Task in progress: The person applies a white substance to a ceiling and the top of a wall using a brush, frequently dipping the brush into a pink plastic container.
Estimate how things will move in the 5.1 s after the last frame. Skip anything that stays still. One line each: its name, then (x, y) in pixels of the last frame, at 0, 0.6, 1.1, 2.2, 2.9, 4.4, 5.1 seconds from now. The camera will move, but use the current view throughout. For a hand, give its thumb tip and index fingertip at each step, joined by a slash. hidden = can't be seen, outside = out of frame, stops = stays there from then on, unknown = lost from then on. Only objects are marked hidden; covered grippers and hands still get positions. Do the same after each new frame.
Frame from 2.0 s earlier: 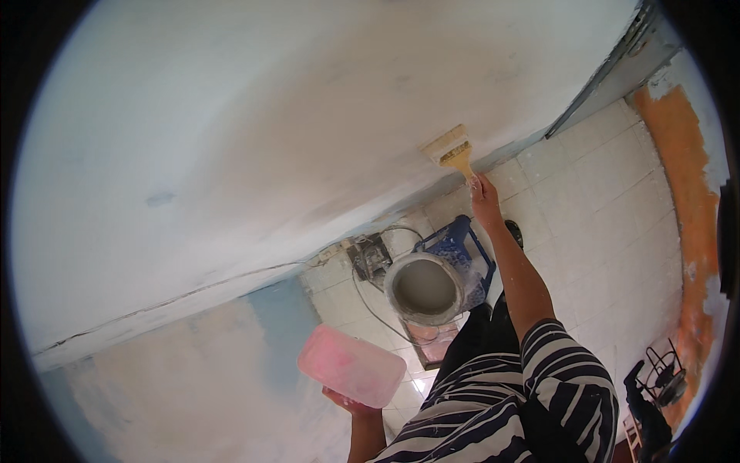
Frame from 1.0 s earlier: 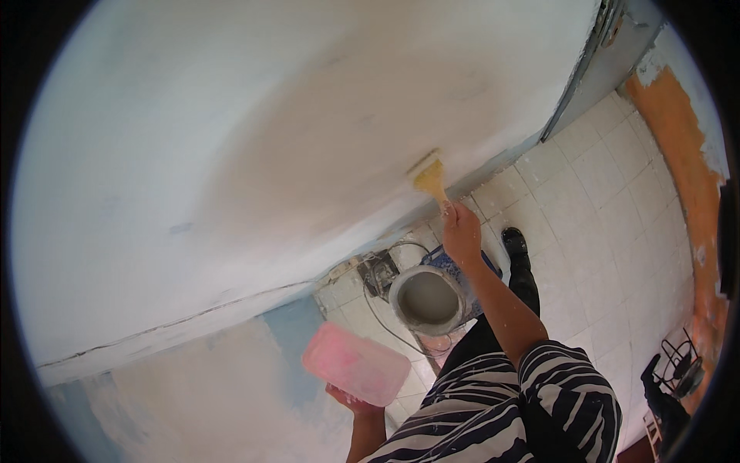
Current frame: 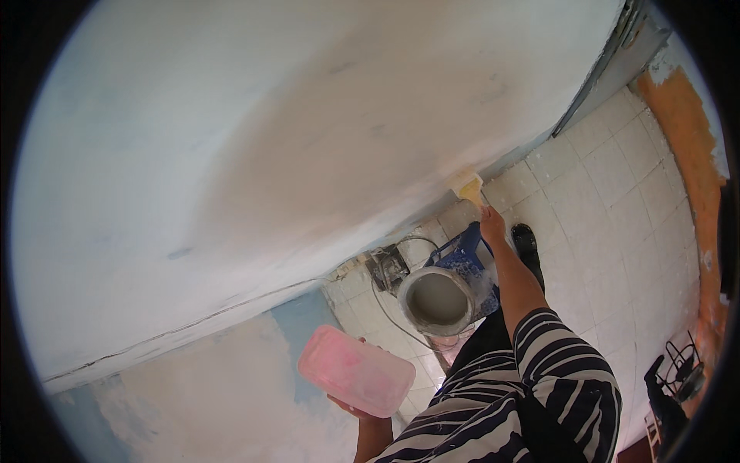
wide wooden paintbrush with red tip: (471, 191) (453, 176) (243, 322) outside outside (266, 440) (245, 419)
pink plastic container: (356, 370) (368, 383) (352, 396) (417, 436) (371, 451) (286, 419) (262, 390)
left hand: (326, 394)/(342, 348) (337, 397)/(350, 365) (331, 399)/(332, 387) (392, 449)/(400, 422) (357, 459)/(358, 441) (276, 423)/(278, 408) unknown
right hand: (484, 207)/(484, 209) (464, 196)/(469, 202) (398, 401)/(404, 381) outside outside (261, 443)/(262, 441) (241, 417)/(240, 415)

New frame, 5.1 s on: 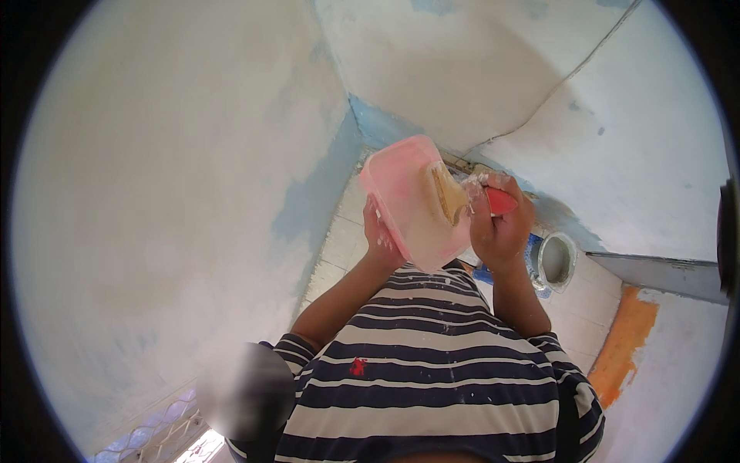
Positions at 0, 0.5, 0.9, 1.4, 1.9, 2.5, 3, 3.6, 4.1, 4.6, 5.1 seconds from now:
wide wooden paintbrush with red tip: (453, 196) (484, 111) (498, 94) (519, 122) (531, 143) (533, 141) (530, 143) (518, 130) (507, 118) (519, 123) (573, 168)
pink plastic container: (448, 180) (441, 132) (452, 104) (468, 118) (485, 133) (483, 134) (482, 134) (490, 134) (491, 136) (486, 138) (462, 138)
right hand: (476, 186)/(481, 182) (497, 94)/(505, 97) (507, 78)/(517, 84) (532, 105)/(538, 111) (537, 119)/(545, 129) (540, 113)/(547, 124) (536, 113)/(544, 124) (552, 125)/(550, 124) (520, 121)/(526, 123) (536, 124)/(536, 123) (583, 190)/(581, 184)

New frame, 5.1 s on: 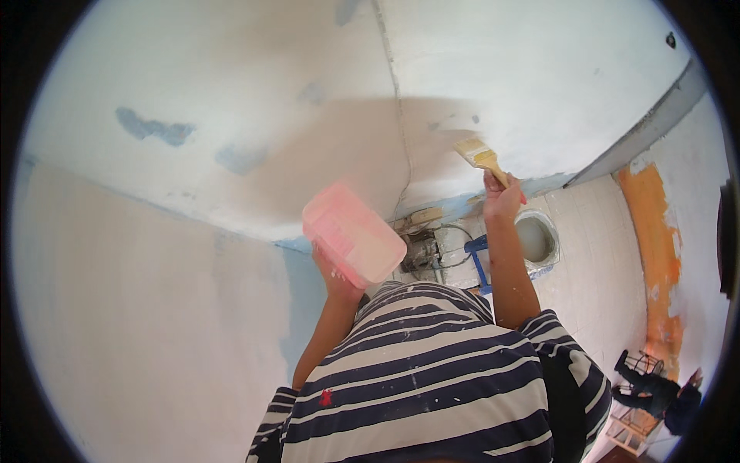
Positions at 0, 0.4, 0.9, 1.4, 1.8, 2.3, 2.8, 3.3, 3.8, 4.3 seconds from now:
wide wooden paintbrush with red tip: (484, 159) (490, 128) (486, 152) (516, 98) (494, 158) (521, 126) (510, 126) (505, 139) (503, 145) (509, 135)
pink plastic container: (354, 235) (351, 242) (361, 245) (363, 253) (365, 254) stops
left hand: (318, 232)/(336, 214) (319, 236)/(339, 218) (327, 240)/(346, 225) (328, 247)/(348, 229) (327, 252)/(346, 232) (330, 251)/(349, 232) (330, 257)/(347, 239) stops
right hand: (509, 171)/(503, 167) (511, 143)/(507, 139) (505, 166)/(501, 162) (540, 131)/(531, 122) (508, 167)/(506, 165) (543, 153)/(541, 146) (532, 147)/(531, 139) (527, 156)/(525, 149) (522, 161)/(520, 153) (529, 153)/(527, 148)

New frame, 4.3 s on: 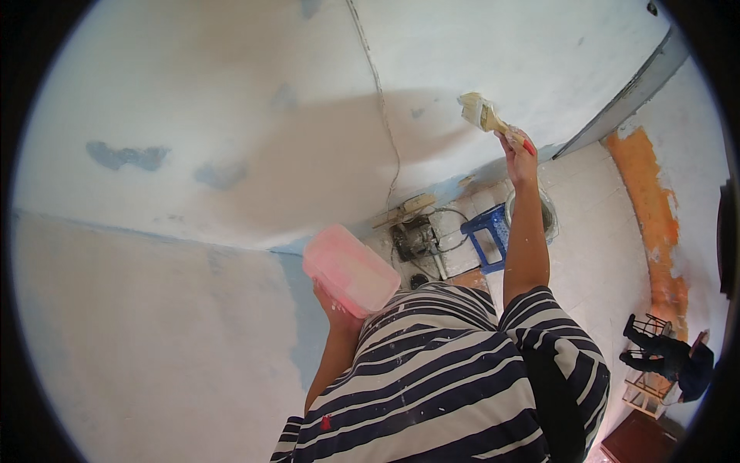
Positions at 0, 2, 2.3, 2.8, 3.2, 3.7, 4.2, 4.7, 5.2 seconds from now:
wide wooden paintbrush with red tip: (489, 119) (475, 123) (500, 84) (466, 91) (439, 153) (454, 84) (459, 113) (457, 170) (483, 104)
pink plastic container: (351, 271) (385, 226) (384, 224) (395, 227) (394, 227) (389, 230) (392, 228) stops
left hand: (315, 276)/(333, 254) (347, 233)/(361, 212) (349, 231)/(365, 210) (357, 233)/(373, 213) (358, 233)/(374, 211) (353, 235)/(367, 214) (356, 236)/(368, 214) (357, 232)/(373, 209) (362, 230)/(377, 210)
right hand: (512, 136)/(509, 130) (495, 150)/(487, 144) (513, 140)/(504, 126) (493, 136)/(476, 117) (459, 190)/(446, 182) (466, 148)/(454, 137) (481, 152)/(470, 144) (475, 197)/(467, 194) (501, 155)/(492, 151)

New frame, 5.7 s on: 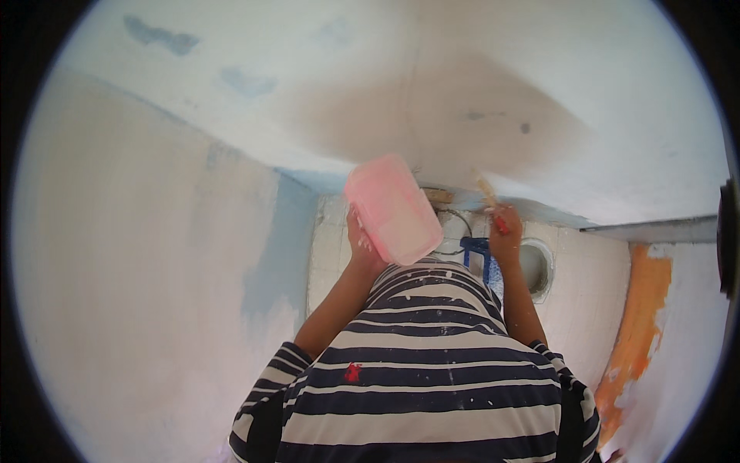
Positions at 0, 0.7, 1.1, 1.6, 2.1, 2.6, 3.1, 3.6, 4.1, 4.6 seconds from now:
wide wooden paintbrush with red tip: (487, 191) (437, 215) (398, 191) (411, 173) (395, 178) (393, 178) (465, 193) (552, 200) (524, 175) (525, 186)
pink plastic container: (393, 210) (383, 205) (376, 206) (393, 186) (377, 194) (355, 196) (366, 215) (367, 210) (368, 211) (375, 209)
left hand: (351, 203)/(382, 187) (343, 202)/(373, 179) (341, 207)/(364, 187) (359, 191)/(377, 172) (340, 194)/(368, 172) (324, 197)/(347, 174) (332, 213)/(353, 197) (331, 210)/(352, 191) (336, 209)/(356, 190) unknown
right hand: (493, 217)/(490, 213) (477, 217)/(484, 213) (411, 200)/(414, 190) (415, 182)/(414, 174) (403, 190)/(404, 185) (415, 167)/(411, 162) (483, 203)/(482, 195) (546, 206)/(553, 204) (503, 180)/(507, 179) (498, 186)/(506, 187)

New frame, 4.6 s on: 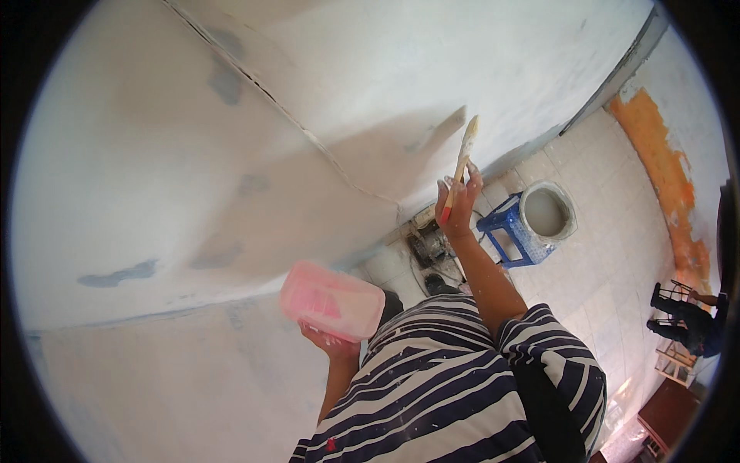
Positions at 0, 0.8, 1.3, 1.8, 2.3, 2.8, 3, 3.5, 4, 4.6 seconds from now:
wide wooden paintbrush with red tip: (464, 155) (452, 140) (459, 151) (443, 141) (458, 151) (468, 139) (458, 140) (461, 144) (448, 141) (445, 145)
pink plastic container: (331, 303) (342, 291) stops

